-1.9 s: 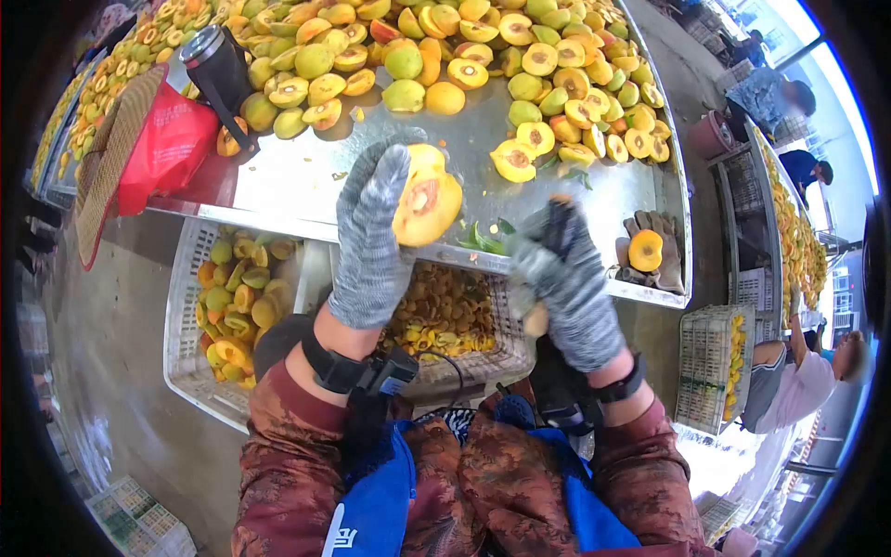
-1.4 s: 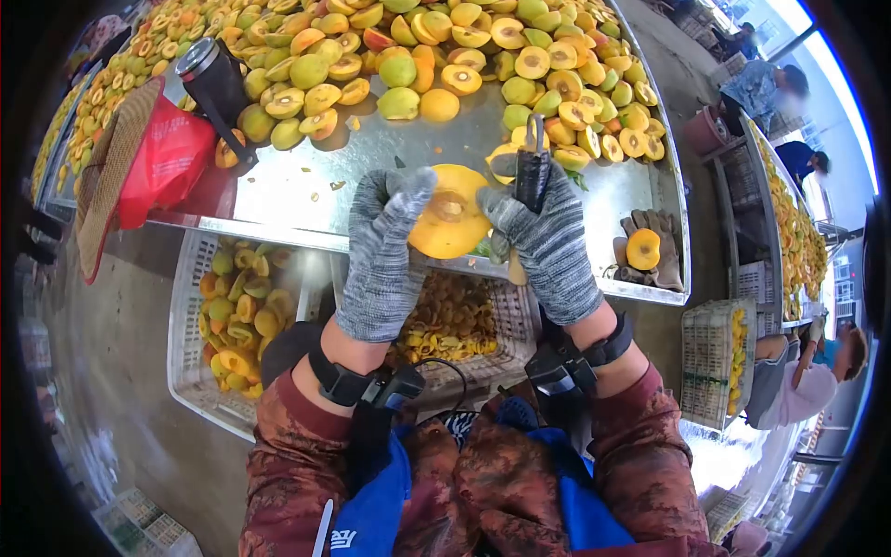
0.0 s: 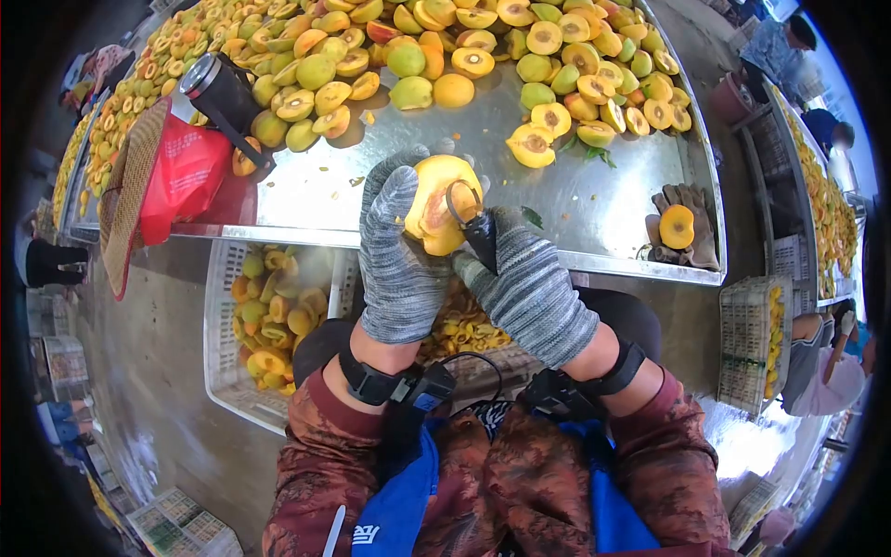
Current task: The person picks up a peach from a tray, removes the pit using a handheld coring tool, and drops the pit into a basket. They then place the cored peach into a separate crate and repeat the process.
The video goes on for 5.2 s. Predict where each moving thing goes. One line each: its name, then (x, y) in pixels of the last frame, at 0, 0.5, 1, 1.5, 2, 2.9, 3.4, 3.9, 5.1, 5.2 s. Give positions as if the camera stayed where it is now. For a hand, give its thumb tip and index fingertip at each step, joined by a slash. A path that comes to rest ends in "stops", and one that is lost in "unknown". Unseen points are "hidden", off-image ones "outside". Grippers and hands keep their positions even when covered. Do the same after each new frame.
black-handled loop coring tool: (479, 234) (476, 235) (471, 258) (472, 288) (481, 286) (479, 279) (482, 268) (480, 316) (517, 289) (521, 291)
yellow peach half: (441, 203) (437, 206) (436, 222) (450, 229) (475, 237) (474, 229) (472, 215) (399, 192) hidden hidden
left hand: (451, 203)/(434, 171) (400, 185)/(422, 160) (397, 200)/(419, 166) (440, 231)/(433, 188) (485, 221)/(490, 203) (475, 207)/(483, 197) (474, 206)/(466, 176) (368, 167)/(386, 148) (504, 290)/(524, 259) (509, 291)/(533, 260)
right hand: (461, 261)/(479, 225) (460, 262)/(478, 226) (458, 288)/(467, 231) (455, 335)/(468, 257) (458, 330)/(468, 263) (452, 317)/(463, 292) (467, 292)/(471, 263) (496, 311)/(492, 297) (539, 298)/(533, 281) (539, 304)/(535, 285)

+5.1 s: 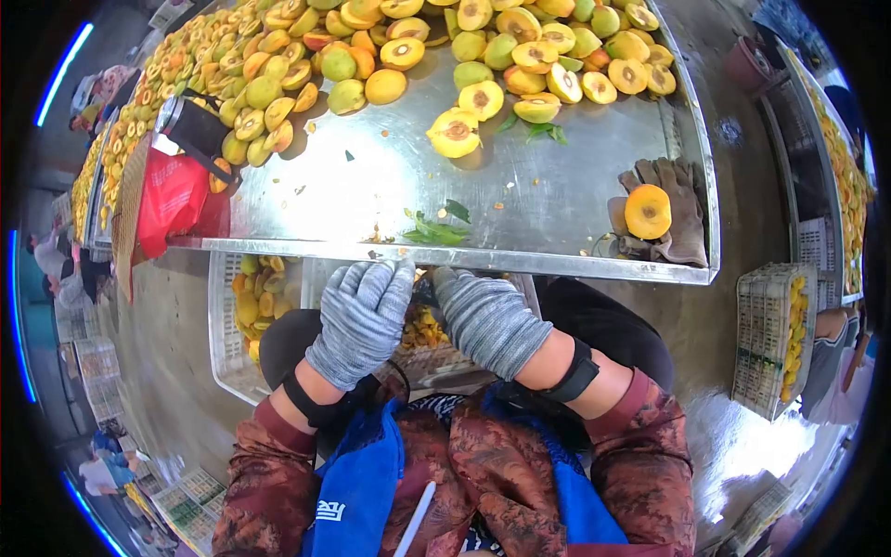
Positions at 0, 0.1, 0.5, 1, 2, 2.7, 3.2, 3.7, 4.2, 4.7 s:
black-handled loop coring tool: (425, 291) (426, 293) (431, 301) (430, 302) (560, 189) (476, 230) (468, 245) (448, 276) (424, 278) (417, 289)
split yellow peach half: (454, 134) (454, 134) (454, 134) (454, 134) (479, 182) (446, 265) (437, 268) (419, 255) (382, 260) (385, 275)
left hand: (393, 294)/(406, 264) (396, 296)/(412, 266) (404, 298)/(425, 270) (411, 300)/(416, 287) (497, 187)/(492, 161) (427, 220)/(450, 205) (439, 248)/(438, 215) (374, 214)/(419, 210) (343, 227)/(374, 216) (350, 247)/(375, 231)
right hand: (449, 300)/(444, 282) (446, 307)/(445, 287) (440, 322)/(445, 291) (453, 316)/(450, 300) (528, 205)/(552, 167) (469, 251)/(473, 212) (461, 256)/(465, 219) (446, 283)/(443, 245) (405, 309)/(420, 271) (401, 323)/(413, 280)

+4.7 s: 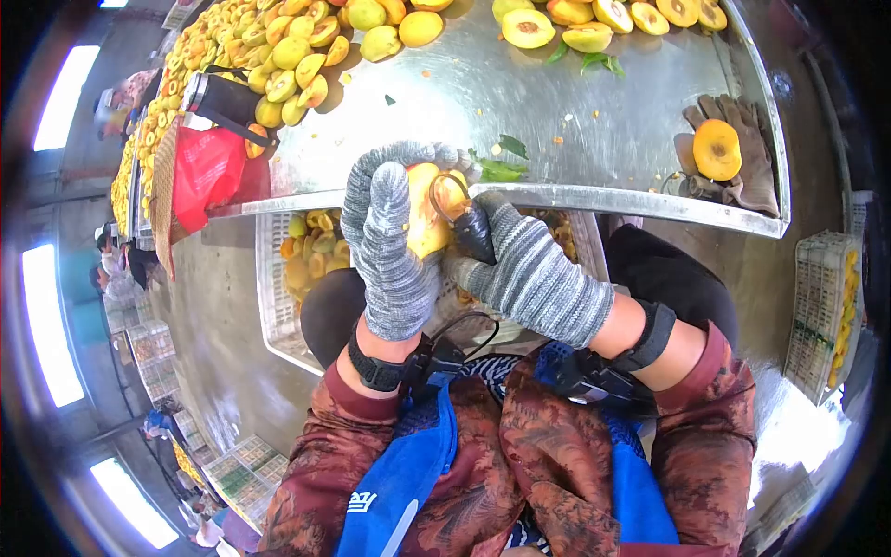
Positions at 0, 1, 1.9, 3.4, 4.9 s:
black-handled loop coring tool: (471, 230) (471, 248) (458, 255) (450, 279) (463, 273)
split yellow peach half: (430, 209) (459, 221) (440, 219) (435, 237) (429, 251)
left hand: (385, 177)/(416, 159) (431, 192)/(425, 159) (396, 184)/(412, 167) (394, 230)/(410, 194) (468, 216)/(472, 208)
right hand: (453, 269)/(466, 219) (453, 279)/(464, 218) (450, 281)/(453, 225) (443, 322)/(446, 251) (439, 331)/(443, 312)

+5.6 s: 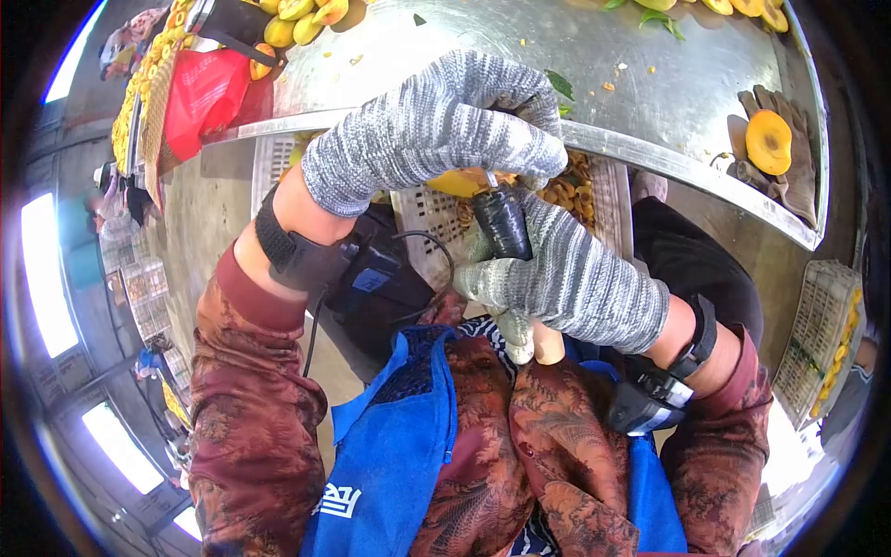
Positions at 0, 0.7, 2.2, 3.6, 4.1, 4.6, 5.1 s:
black-handled loop coring tool: (501, 220) (496, 222) (508, 202) (528, 87) (521, 106) (515, 147) (507, 170)
yellow peach half: hidden outside outside (462, 40) (479, 59) (490, 87) (498, 103)
left hand: (548, 165)/(539, 159) (488, 117)/(520, 130) (495, 2)/outside outside (464, 13)/(492, 6) (426, 34)/(492, 32) (489, 87)/(482, 35)
right hand: (464, 279)/(492, 276) (459, 291)/(468, 282) (528, 208)/(522, 191) (497, 120)/(529, 74) (520, 140)/(533, 38) (503, 188)/(529, 65) (491, 202)/(524, 99)

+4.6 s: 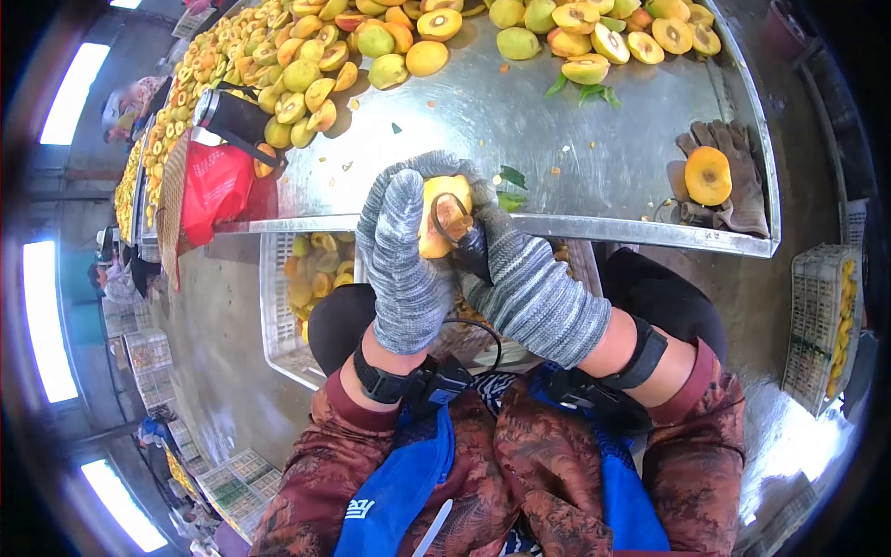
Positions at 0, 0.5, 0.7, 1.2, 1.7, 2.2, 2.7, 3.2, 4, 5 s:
black-handled loop coring tool: (471, 249) (470, 263) (471, 262) (474, 262) (473, 268) (468, 288) (474, 292) (474, 289) (433, 261) (470, 206)
yellow peach half: (444, 214) (453, 222) (454, 224) (461, 220) (458, 236) (455, 226) (364, 212) hidden hidden hidden
orange-yellow peach half: (322, 117) (322, 117) (322, 117) (322, 117) (322, 117) (322, 117) (322, 117) (322, 117) (371, 119) (424, 188)
left hand: (397, 183)/(443, 170) (445, 211)/(437, 171) (460, 228)/(446, 171) (463, 234)/(466, 181) (478, 203)/(481, 203) (430, 174)/(481, 193) (394, 216)/(388, 188) (300, 143)/(270, 122) (375, 131)/(361, 98) (385, 164)/(417, 140)
right hand: (466, 280)/(476, 183) (461, 289)/(478, 205) (466, 293)/(474, 219) (447, 303)/(464, 235) (448, 309)/(457, 259) (453, 339)/(449, 326) (492, 308)/(484, 282) (478, 302)/(485, 279) (420, 291)/(426, 258) (456, 236)/(478, 201)

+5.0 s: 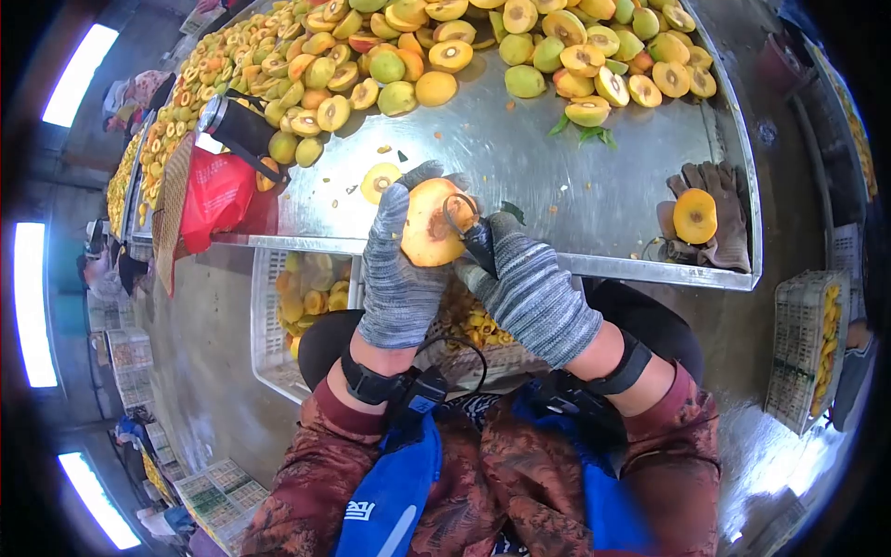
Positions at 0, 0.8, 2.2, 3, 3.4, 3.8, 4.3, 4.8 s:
black-handled loop coring tool: (477, 242) (472, 281) (472, 300) (460, 294) (452, 294) (443, 310) (462, 309) (473, 306)
orange-yellow peach half: (436, 223) (442, 247) (457, 260) (443, 254) (440, 250) (440, 266) (401, 236) hidden
peach pit with yellow flesh: hidden hidden hidden hidden hidden (417, 280) (435, 302) hidden
left hand: (404, 199)/(434, 178) (457, 234)/(439, 202) (456, 243)/(478, 224) (434, 239)/(455, 221) (427, 228)/(441, 208) (448, 275)/(458, 250) (410, 234)/(398, 208) (344, 192)/(316, 168)
right hand: (463, 269)/(485, 238) (462, 313)/(467, 255) (445, 337)/(450, 289) (435, 326)/(441, 275) (429, 330)/(435, 282) (431, 354)/(425, 347) (465, 316)/(459, 289) (499, 298)/(492, 287)

